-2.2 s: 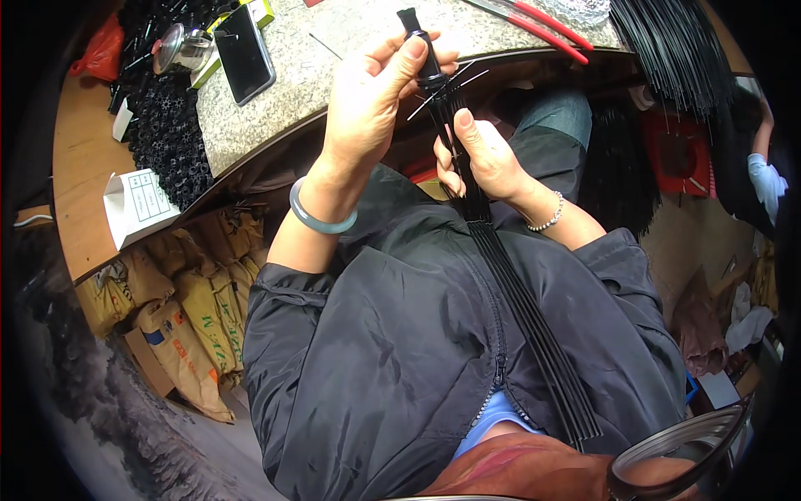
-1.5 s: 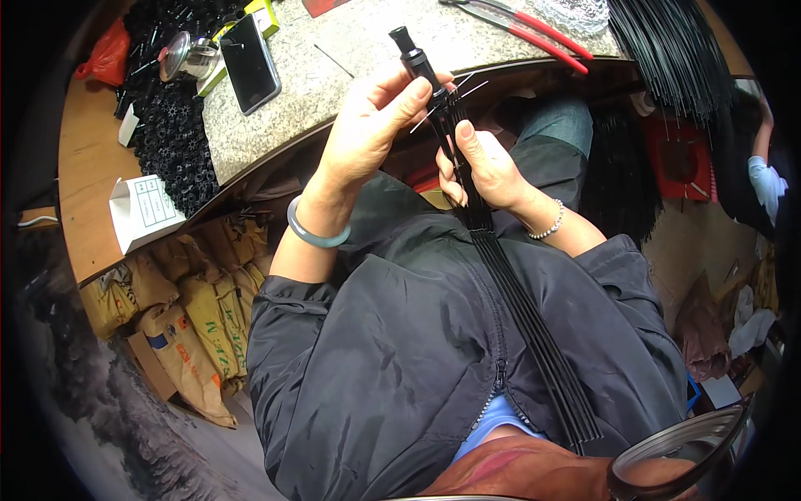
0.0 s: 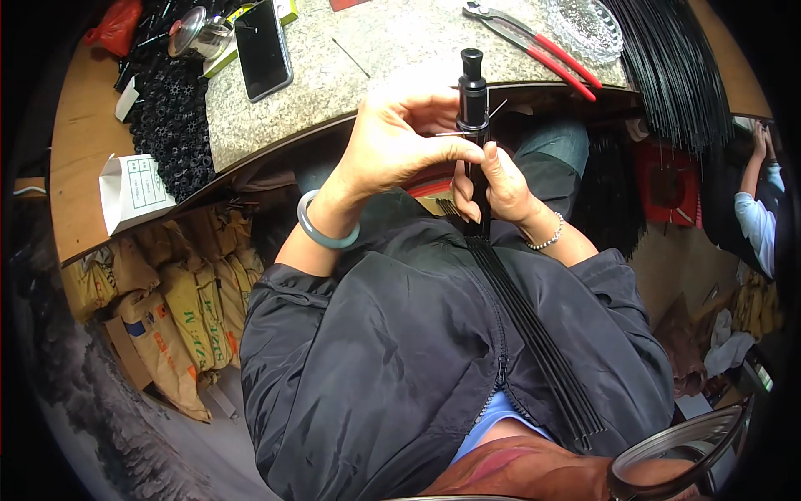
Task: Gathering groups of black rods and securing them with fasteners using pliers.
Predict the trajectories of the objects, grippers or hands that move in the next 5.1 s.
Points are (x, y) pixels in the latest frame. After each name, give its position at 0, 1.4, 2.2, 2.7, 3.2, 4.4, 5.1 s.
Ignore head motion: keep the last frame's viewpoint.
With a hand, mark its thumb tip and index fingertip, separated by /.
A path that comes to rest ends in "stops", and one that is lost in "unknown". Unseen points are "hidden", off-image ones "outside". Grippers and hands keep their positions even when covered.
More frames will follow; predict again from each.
bundle of black rods: (496, 273) (459, 74) (400, 86) (394, 87) (389, 84) (385, 73) (378, 76)
black plastic sleeve fastener: (473, 94) (471, 19) (429, 33) (421, 40) (417, 37) (408, 31) (393, 36)
left hand: (470, 151)/(478, 106) (471, 104)/(439, 35) (436, 84)/(428, 56) (421, 88)/(419, 60) (421, 81)/(424, 59) (423, 73)/(418, 56) (414, 84)/(397, 50)
right hand: (494, 143)/(466, 192) (470, 89)/(436, 115) (448, 109)/(440, 92) (439, 106)/(430, 92) (442, 98)/(428, 96) (436, 92)/(428, 88) (432, 101)/(427, 88)

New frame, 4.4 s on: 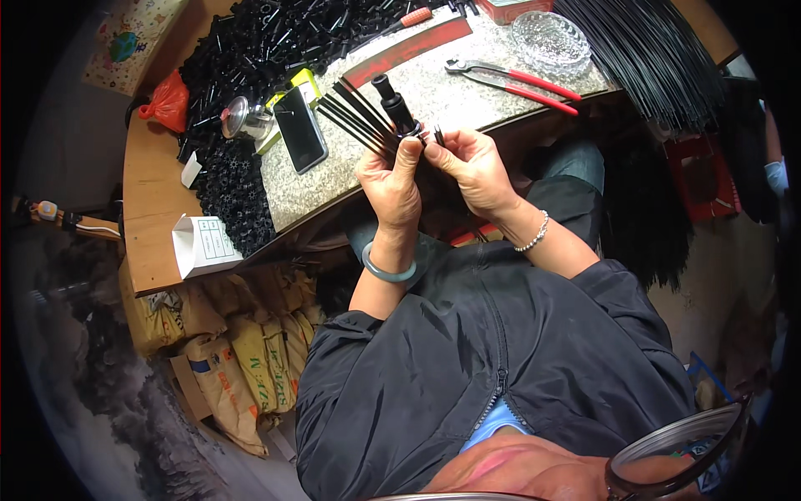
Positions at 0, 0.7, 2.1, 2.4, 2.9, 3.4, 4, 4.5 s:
bundle of black rods: (386, 143) (381, 147) (377, 141) (398, 159) (370, 159) (368, 168) (343, 164) (346, 146)
black plastic sleeve fastener: (394, 106) (383, 113) (386, 116) (354, 122) (379, 138) (374, 148) (332, 145) (344, 119)
red-handled pliers: (511, 81) (511, 81) (511, 81) (511, 81) (511, 81) (511, 81) (495, 76) (486, 145)
left hand: (410, 138)/(407, 124) (405, 147)/(391, 123) (371, 158)/(408, 126) (419, 155)/(434, 124) (439, 153)/(441, 128) (427, 154)/(430, 134) (394, 136)/(400, 111) (395, 128)/(396, 110)
right hand: (428, 149)/(422, 147) (424, 157)/(421, 148) (418, 171)/(414, 148) (416, 200)/(421, 183) (417, 184)/(423, 144) (428, 167)/(434, 176) (524, 92)/(530, 85) (542, 177)/(527, 140)

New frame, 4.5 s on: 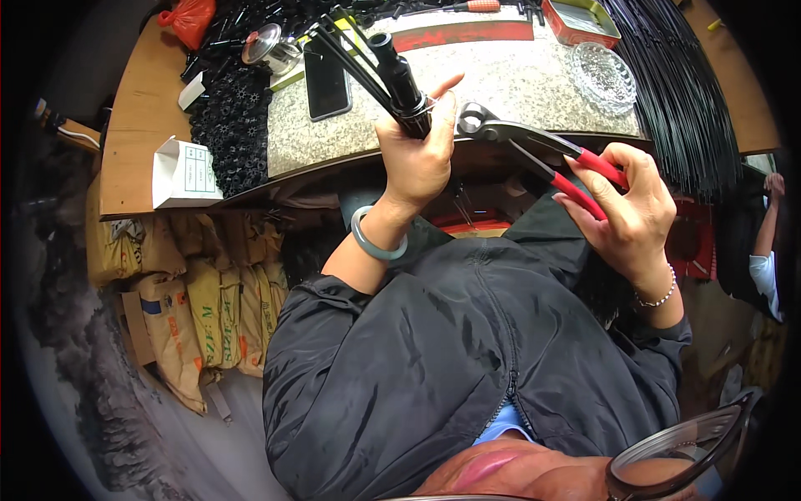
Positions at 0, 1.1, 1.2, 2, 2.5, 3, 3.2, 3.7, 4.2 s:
bundle of black rods: (389, 105) (392, 129) (394, 135) (412, 130) (430, 126) (449, 130) (446, 133) (415, 120) (417, 118)
black plastic sleeve fastener: (397, 76) (406, 108) (410, 116) (436, 120) (449, 103) (472, 118) (470, 122) (431, 95) (436, 97)
red-handled pliers: (541, 153) (519, 185) (517, 213) (536, 189) (567, 116) (550, 112) (539, 112) (550, 154) (546, 157)
left hand: (448, 104)/(453, 87) (468, 147)/(475, 109) (473, 150)/(476, 109) (475, 154)/(489, 121) (505, 137)/(506, 130) (509, 156)/(515, 152) (502, 147)/(513, 139) (471, 121)/(480, 98) (478, 124)/(487, 102)
right hand: (575, 198)/(580, 162) (555, 244)/(547, 197) (558, 282)/(535, 249) (573, 226)/(587, 233) (507, 183)/(512, 139) (498, 174)/(506, 149) (511, 174)/(523, 153) (592, 185)/(600, 167) (588, 196)/(601, 180)

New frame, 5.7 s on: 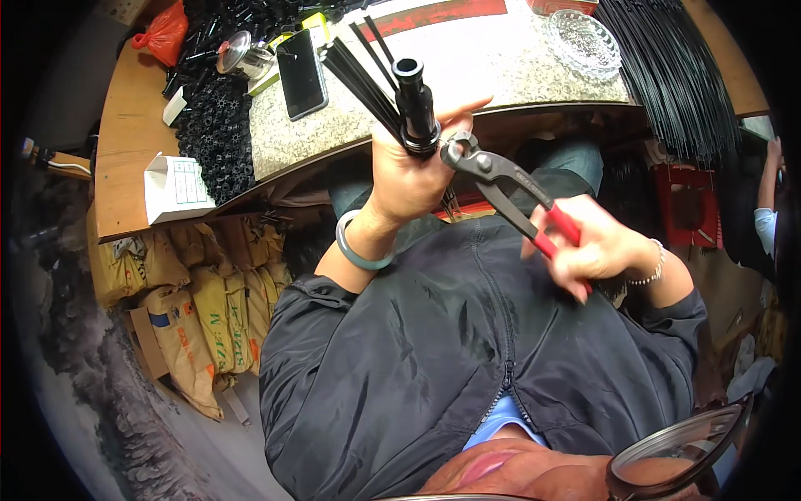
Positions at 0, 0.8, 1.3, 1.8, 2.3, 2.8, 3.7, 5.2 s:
bundle of black rods: (390, 121) (406, 108) (370, 117) (434, 116) (418, 123) (410, 113) (406, 112) (372, 97)
black plastic sleeve fastener: (414, 103) (424, 96) (385, 102) (454, 102) (439, 113) (431, 103) (428, 102) (388, 79)
red-handled pliers: (513, 197) (511, 164) (569, 38) (567, 90) (565, 184) (494, 243) (495, 242) (494, 147)
left hand: (470, 137)/(472, 92) (472, 117)/(474, 89) (452, 114)/(458, 88) (495, 122)/(507, 104) (486, 130)/(492, 115) (494, 152)/(490, 103) (492, 144)/(486, 97) (439, 110)/(453, 76)
right hand: (556, 273)/(535, 254) (520, 196)/(536, 204) (589, 52)/(601, 47) (544, 80)/(547, 74) (501, 115)/(507, 103) (462, 148)/(480, 132) (460, 138)/(476, 126) (524, 187)/(514, 177)

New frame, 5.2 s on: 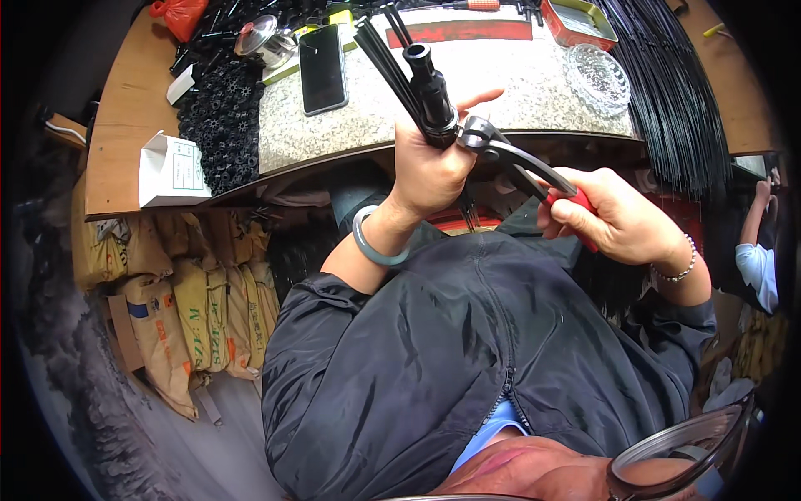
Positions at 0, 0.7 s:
right hand: (550, 209)/(537, 199) (546, 199)/(550, 209)

